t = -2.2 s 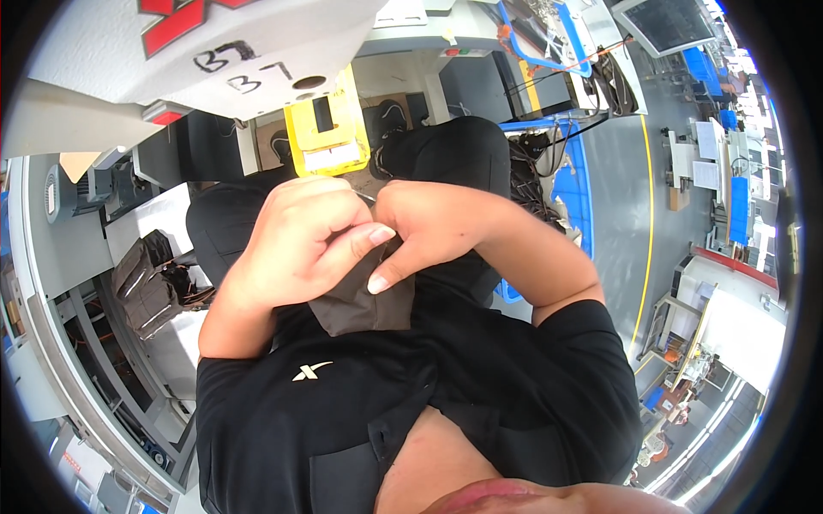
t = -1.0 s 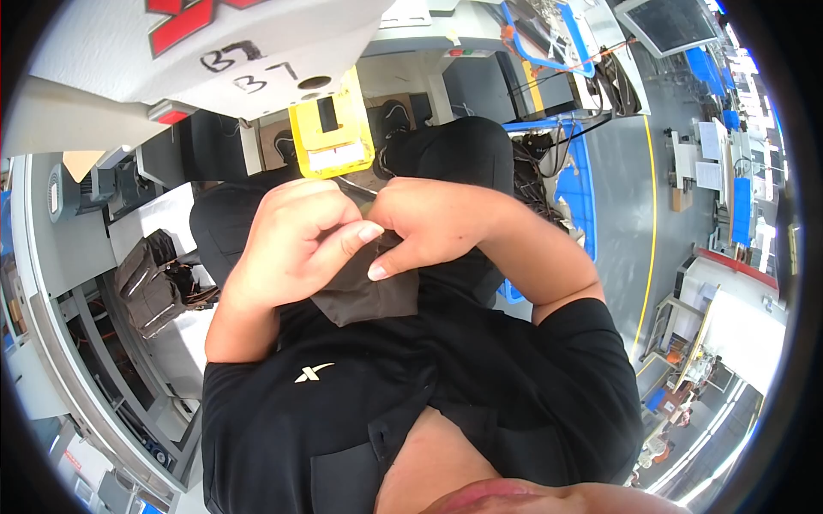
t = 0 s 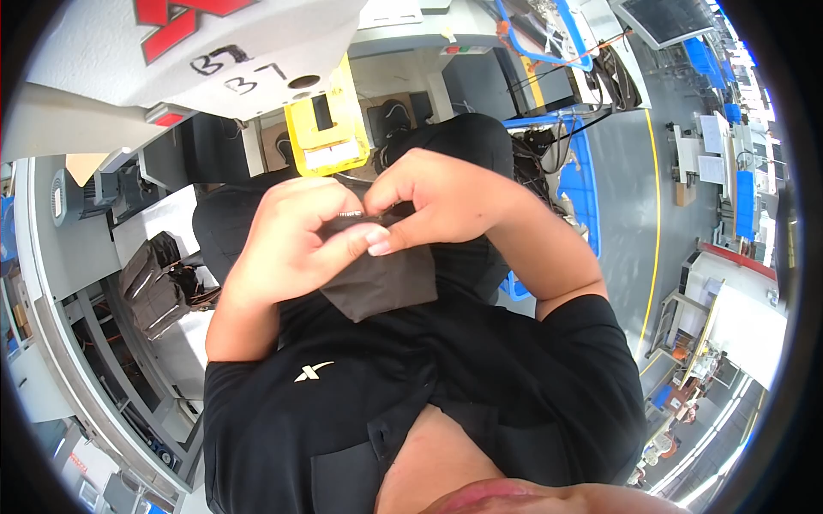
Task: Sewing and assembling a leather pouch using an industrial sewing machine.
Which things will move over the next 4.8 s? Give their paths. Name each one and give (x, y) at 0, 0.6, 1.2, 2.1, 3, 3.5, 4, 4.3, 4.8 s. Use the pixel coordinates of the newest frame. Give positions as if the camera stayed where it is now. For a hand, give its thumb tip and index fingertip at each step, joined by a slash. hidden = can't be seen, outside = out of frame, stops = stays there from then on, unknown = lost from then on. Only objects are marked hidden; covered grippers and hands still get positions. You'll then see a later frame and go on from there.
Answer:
dark brown leather zipper pouch: (374, 263) (374, 268) (366, 241) (331, 152) (319, 162) (320, 166) (318, 167) stops
left hand: (376, 237)/(353, 226) (371, 257)/(358, 242) (333, 215)/(319, 210) (272, 101)/(266, 80) (258, 123)/(253, 114) (260, 120)/(257, 102) (249, 127)/(243, 110) (235, 124)/(236, 120) (241, 136)/(245, 149)
right hand: (378, 252)/(376, 231) (391, 226)/(388, 213) (384, 193)/(399, 183) (358, 81)/(363, 97) (344, 88)/(349, 105) (346, 90)/(349, 106) (341, 87)/(356, 107) (338, 100)/(367, 110) (333, 109)/(361, 123)

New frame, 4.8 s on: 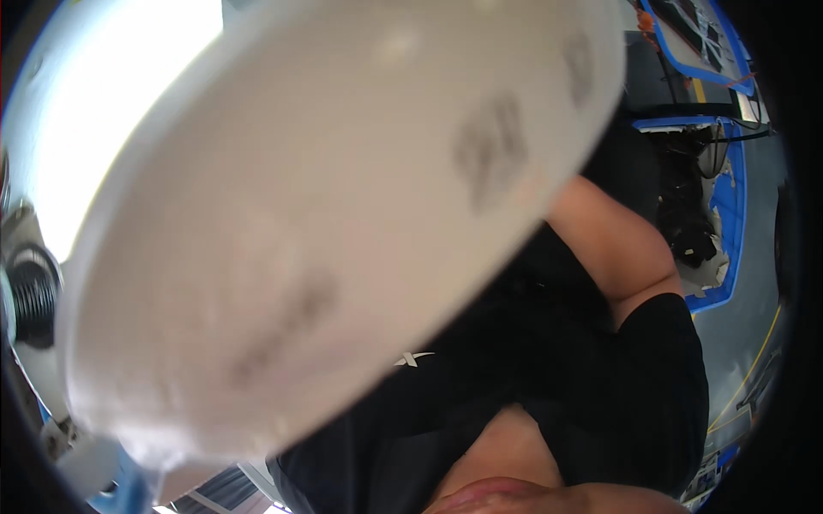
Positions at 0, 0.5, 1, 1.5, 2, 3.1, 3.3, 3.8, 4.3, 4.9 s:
dark brown leather zipper pouch: (432, 234) (431, 249) (427, 257) (446, 249) (445, 247) (435, 249) (452, 245) (446, 248) (438, 244) (429, 241)
left hand: (349, 190)/(358, 196) (342, 208)/(357, 208) (340, 208)/(353, 222) (356, 219)/(371, 178) (356, 218)/(368, 177) (326, 206)/(331, 177) (337, 196)/(343, 167) (333, 200)/(334, 170) (397, 266)/(357, 178) (398, 293)/(389, 238)
right hand: (431, 184)/(471, 188) (419, 202)/(443, 208) (409, 215)/(431, 221) (436, 203)/(451, 212) (437, 206)/(444, 213) (421, 199)/(440, 212) (440, 191)/(459, 203) (436, 199)/(437, 201) (462, 234)/(509, 221) (452, 272)/(483, 268)

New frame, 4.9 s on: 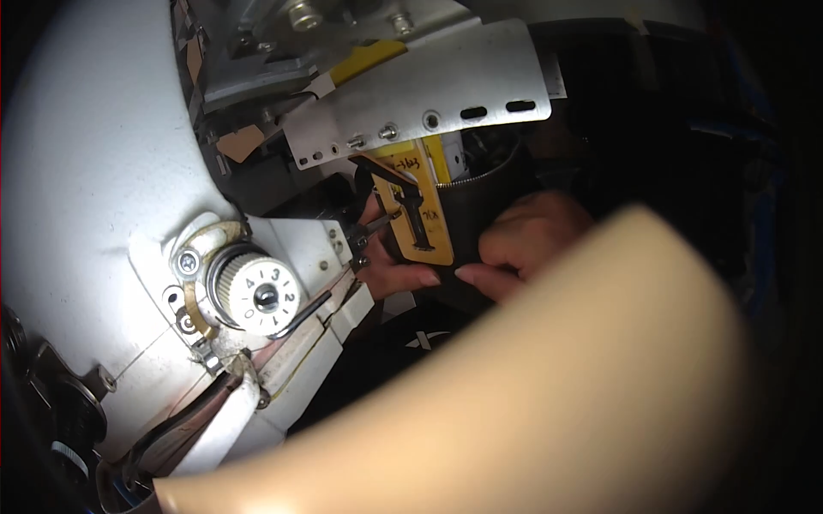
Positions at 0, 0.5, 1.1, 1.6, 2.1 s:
dark brown leather zipper pouch: (458, 229) (473, 223) (485, 198) (483, 194) (514, 174)
left hand: (422, 284)/(418, 222) (460, 299)/(430, 182) (463, 265)/(442, 264) (460, 261)/(438, 262) (394, 176)/(415, 131)
right hand: (476, 277)/(508, 274) (489, 274)/(537, 283) (499, 275)/(519, 277) (513, 263)/(501, 271) (581, 156)/(556, 123)

